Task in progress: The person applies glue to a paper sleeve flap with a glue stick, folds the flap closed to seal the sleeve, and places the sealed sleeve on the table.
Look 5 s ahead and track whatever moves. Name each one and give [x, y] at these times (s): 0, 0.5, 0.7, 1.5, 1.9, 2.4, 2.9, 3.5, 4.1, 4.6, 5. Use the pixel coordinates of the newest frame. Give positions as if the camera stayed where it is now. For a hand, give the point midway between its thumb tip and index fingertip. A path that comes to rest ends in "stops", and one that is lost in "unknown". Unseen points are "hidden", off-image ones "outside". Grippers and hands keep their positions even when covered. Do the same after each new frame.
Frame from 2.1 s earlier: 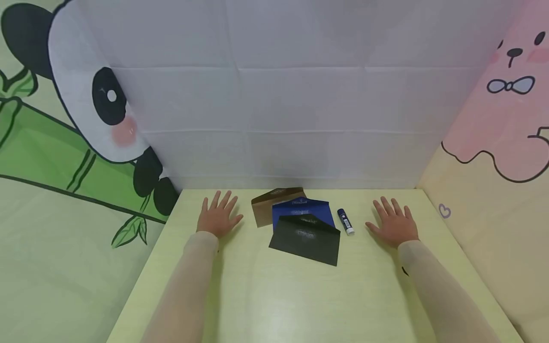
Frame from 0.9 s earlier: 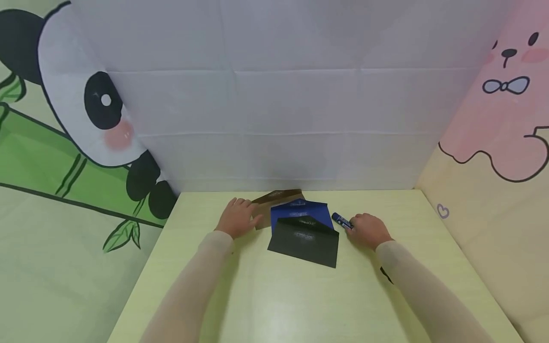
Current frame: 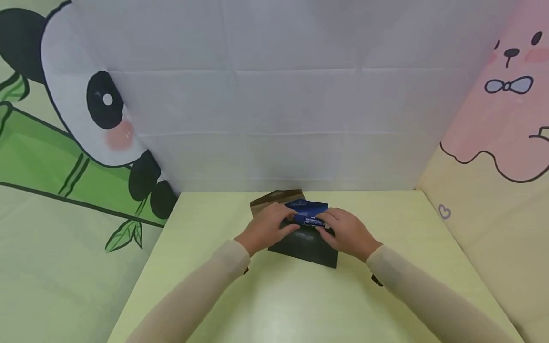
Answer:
dark blue glue stick cap: [298, 219] [296, 219] [294, 220] [296, 220] [299, 218] [300, 218] [297, 219] [290, 219] [259, 222] [238, 231] [237, 232]
left hand: [289, 223] [289, 222] [288, 222] [289, 223] [290, 222] [294, 220] [288, 219] [279, 220] [255, 226] [228, 236] [233, 233]

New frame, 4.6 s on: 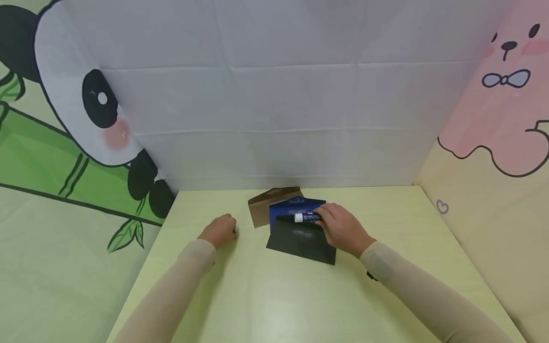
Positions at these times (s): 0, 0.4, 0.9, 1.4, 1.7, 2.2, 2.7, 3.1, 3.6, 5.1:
left hand: [226, 235] [230, 231] [273, 221] [296, 224] [296, 224] [298, 225] [296, 230] [294, 233] [295, 232] [299, 232]
right hand: [308, 218] [309, 216] [299, 219] [296, 218] [296, 217] [295, 214] [293, 217] stops

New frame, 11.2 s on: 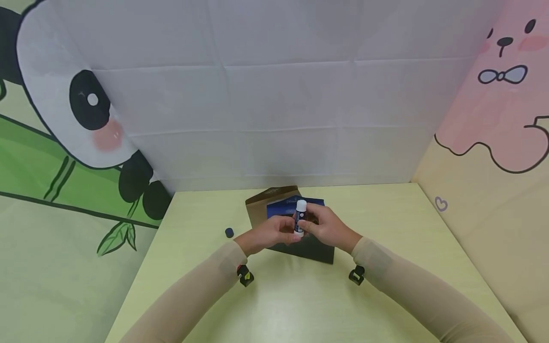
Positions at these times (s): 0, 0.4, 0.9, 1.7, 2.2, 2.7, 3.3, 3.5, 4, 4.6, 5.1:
blue and white glue stick: [300, 217] [299, 217] [306, 211] [314, 212] [305, 227] [300, 233] [306, 230] [309, 229] [312, 229] [313, 224] [301, 229]
left hand: [295, 234] [293, 235] [297, 239] [282, 255] stops
right hand: [289, 221] [289, 221] [293, 209] [300, 212] [293, 229] [289, 235] [297, 234] [299, 234] [302, 233] [302, 228] [290, 232]

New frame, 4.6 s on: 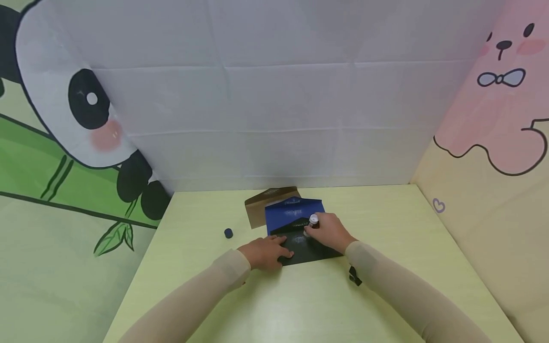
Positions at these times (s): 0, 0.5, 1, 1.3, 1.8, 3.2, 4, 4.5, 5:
blue and white glue stick: [311, 226] [300, 231] [298, 232] [300, 232] [307, 231] [294, 231] [301, 230] [309, 229] [309, 227]
right hand: [301, 229] [289, 234] [287, 236] [289, 236] [296, 235] [285, 235] [291, 234] [299, 233] [298, 230]

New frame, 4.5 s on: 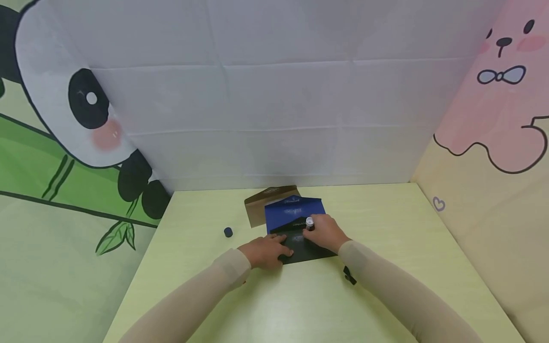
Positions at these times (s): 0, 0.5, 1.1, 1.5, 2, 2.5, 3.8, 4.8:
blue and white glue stick: [309, 227] [309, 225] [297, 229] [299, 229] [308, 228] [314, 225] [317, 241] [316, 241]
right hand: [300, 231] [298, 228] [286, 233] [288, 233] [297, 232] [302, 229] [305, 241] [305, 241]

